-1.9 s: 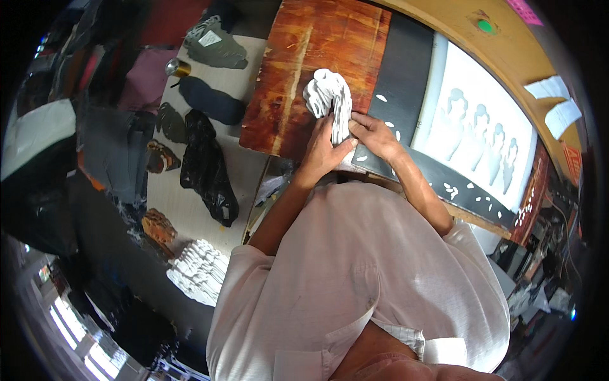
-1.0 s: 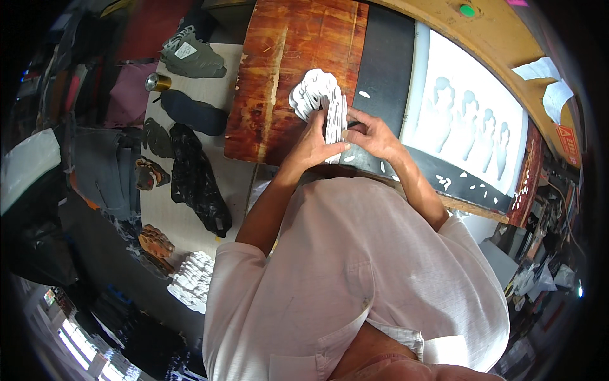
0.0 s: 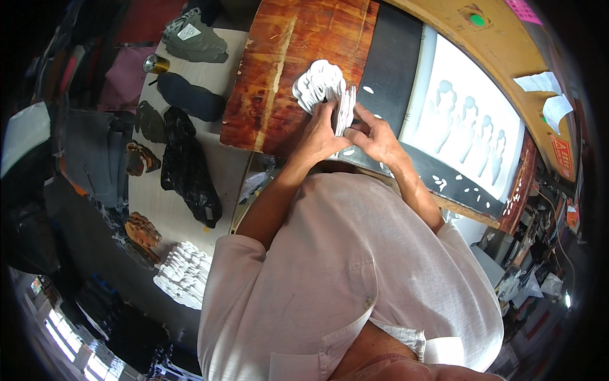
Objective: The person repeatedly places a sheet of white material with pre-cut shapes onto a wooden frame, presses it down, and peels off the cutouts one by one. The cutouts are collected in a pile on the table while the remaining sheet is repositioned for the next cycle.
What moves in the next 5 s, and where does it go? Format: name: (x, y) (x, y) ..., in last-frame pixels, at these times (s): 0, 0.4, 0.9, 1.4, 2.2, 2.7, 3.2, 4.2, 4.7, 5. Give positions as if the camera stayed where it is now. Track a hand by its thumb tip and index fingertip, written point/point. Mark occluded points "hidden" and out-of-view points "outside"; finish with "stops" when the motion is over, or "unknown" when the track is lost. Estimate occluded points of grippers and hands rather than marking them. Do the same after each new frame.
stack of white cutouts: (326, 92) (326, 92) (323, 94) (321, 116) (325, 122) (223, 193) (186, 248) (203, 229) (209, 237) (209, 237)
left hand: (356, 138)/(336, 99) (357, 137)/(336, 99) (345, 129)/(328, 106) (317, 136)/(319, 127) (328, 138)/(313, 124) (232, 199)/(233, 188) (197, 248)/(193, 242) (236, 230)/(215, 243) (237, 230)/(218, 242) (260, 221)/(239, 220)
right hand: (349, 132)/(350, 103) (347, 130)/(348, 105) (347, 123)/(350, 106) (337, 96)/(323, 96) (335, 92)/(330, 85) (217, 173)/(218, 167) (178, 224)/(178, 231) (230, 226)/(228, 221) (270, 227)/(267, 224) (357, 198)/(347, 190)

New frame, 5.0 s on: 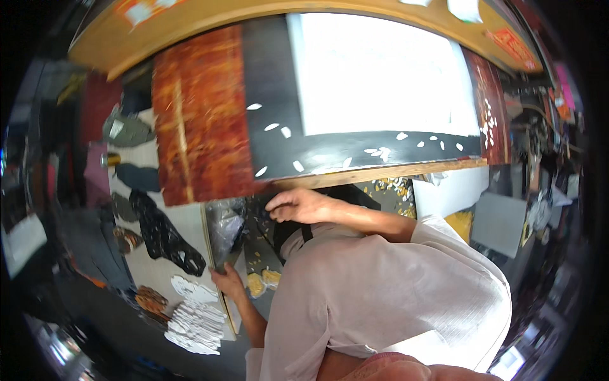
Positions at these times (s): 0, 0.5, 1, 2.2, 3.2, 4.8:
large white material sheet: (385, 76) (384, 73) (377, 80) (371, 106) (376, 102) (389, 108)
brown cutting die: hidden (476, 103) (476, 103) (476, 103) (437, 67) (344, 71)
sliding wooden press table with black mat: (262, 105) (262, 105) (262, 105) (262, 105) (262, 105) (262, 92)
left hand: (225, 262)/(208, 266) (279, 155)/(269, 142) (306, 131)/(289, 140) (321, 125)/(306, 119) (367, 148)/(364, 133) (296, 146)/(297, 142)
right hand: (278, 213)/(269, 210) (455, 136)/(451, 131) (463, 122)/(463, 127) (468, 147)/(471, 145) (437, 82)/(438, 68) (389, 92)/(385, 89)

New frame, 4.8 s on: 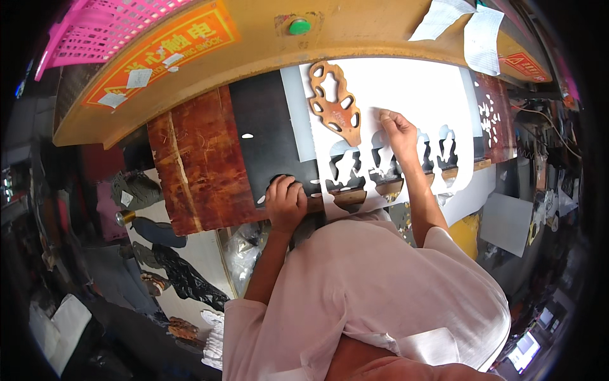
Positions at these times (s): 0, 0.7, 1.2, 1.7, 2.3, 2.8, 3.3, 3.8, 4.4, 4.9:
brown cutting die: (334, 102) (338, 111) (327, 102) (333, 108) (333, 108) (333, 108) (333, 108) (333, 108) (365, 185) (393, 182)
sliding wooden press table with black mat: (257, 138) (256, 143) (257, 141) (255, 133) (260, 143) (250, 170) (255, 164) (260, 166) (267, 219) (267, 219)
left hand: (299, 187)/(299, 184) (296, 190)/(291, 195) (305, 205)/(300, 211) (304, 200)/(299, 208) (288, 165)/(282, 174) (271, 150)/(265, 156) (268, 148)/(262, 152) (302, 180)/(301, 180) (352, 237)/(344, 224) (315, 240)/(315, 232)
right hand: (383, 116)/(379, 113) (338, 142)/(339, 119) (328, 132)/(325, 113) (368, 89)/(364, 87) (343, 110)/(333, 115) (367, 171)/(366, 163) (358, 161)/(362, 154) (362, 171)/(371, 148) (365, 205)/(363, 176) (384, 212)/(392, 188)

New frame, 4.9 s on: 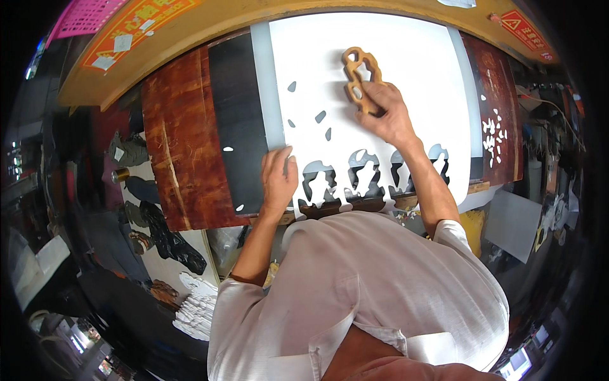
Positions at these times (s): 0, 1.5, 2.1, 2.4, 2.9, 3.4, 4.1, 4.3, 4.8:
brown cutting die: (364, 84) hidden (358, 192) (354, 223) (401, 248) (387, 243) (397, 239) (395, 244) (429, 230)
sliding wooden press table with black mat: (233, 129) (241, 203) (251, 226) stops
white openwork cutout: hidden hidden hidden hidden hidden (377, 236) (371, 241) (335, 234) (219, 265)
left hand: (291, 159)/(289, 149) (266, 188)/(262, 189) (312, 235)/(312, 236) (345, 247)/(343, 249) (355, 260)/(350, 255) (375, 246)/(384, 235) (371, 263)/(373, 260) (333, 251)/(335, 249) (218, 283)/(225, 285)
right hand: (361, 114)/(363, 88) (401, 188)/(409, 177) (375, 217)/(385, 195) (357, 239)/(357, 221) (400, 256)/(402, 232) (385, 252)/(392, 228) (409, 246)/(401, 221) (411, 252)/(400, 225) (427, 238)/(434, 217)

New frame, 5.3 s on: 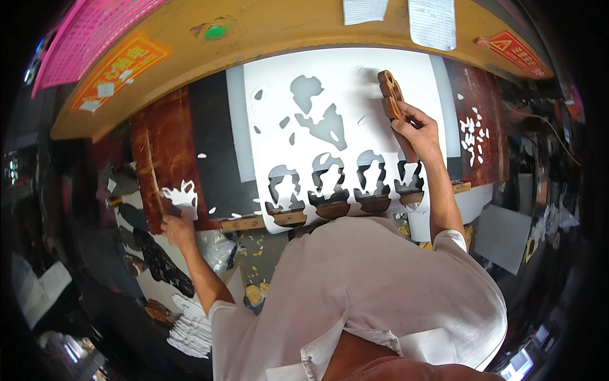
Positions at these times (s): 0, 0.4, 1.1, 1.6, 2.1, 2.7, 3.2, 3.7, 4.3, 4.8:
brown cutting die: (397, 112) (431, 145) (437, 124) (359, 94) (359, 113) hidden hidden (362, 169) (397, 205) (431, 217)
sliding wooden press table with black mat: (211, 148) (211, 148) (211, 148) (211, 148) (213, 173) (230, 213) (248, 224) (277, 292) stops
white openwork cutout: hidden hidden hidden hidden hidden hidden hidden hidden (402, 272) (257, 278)
left hand: (181, 205)/(171, 211) (360, 94)/(350, 69) (417, 144)/(416, 131) (288, 203)/(290, 197) (284, 194)/(281, 192) (281, 186)/(276, 183) (285, 196)/(280, 192) (372, 236)/(368, 239) (398, 252)/(396, 238) (245, 283)/(254, 279)
right hand: (395, 122)/(398, 106) (434, 152)/(437, 135) (442, 131)/(442, 111) (358, 120)/(362, 102) (435, 142)/(436, 135) (412, 179)/(413, 173) (409, 189)/(409, 183) (362, 215)/(366, 194) (406, 230)/(402, 206) (423, 240)/(431, 221)

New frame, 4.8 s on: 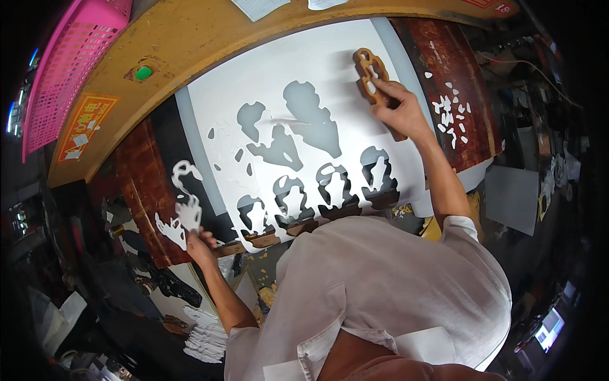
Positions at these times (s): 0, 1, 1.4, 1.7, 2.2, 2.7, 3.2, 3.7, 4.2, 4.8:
brown cutting die: (380, 90) hidden hidden hidden (392, 118) (393, 91) (405, 94) (393, 97) (387, 97) (361, 93)
sliding wooden press table with black mat: (174, 157) (195, 205) (195, 172) (198, 178) (197, 190) stops
white openwork cutout: (188, 200) (196, 224) stops
white openwork cutout: hidden hidden hidden hidden hidden (389, 123) (354, 102) (200, 138) (208, 223) (222, 209)
left hand: (191, 228)/(202, 227) (282, 179)/(279, 189) (277, 150)/(274, 160) (275, 153)/(273, 161) (368, 191)/(366, 189) (422, 156)/(404, 153) (339, 80)/(339, 92) (188, 140)/(198, 148) (207, 241)/(207, 235) (226, 235)/(229, 236)
right hand: (374, 108)/(372, 82) (423, 95)/(435, 74) (401, 126)/(403, 124) (401, 129)/(403, 129) (401, 150)/(405, 121) (397, 92)/(389, 90) (405, 103)/(401, 99) (395, 131)/(388, 112) (394, 123)/(388, 100) (228, 224)/(225, 212)

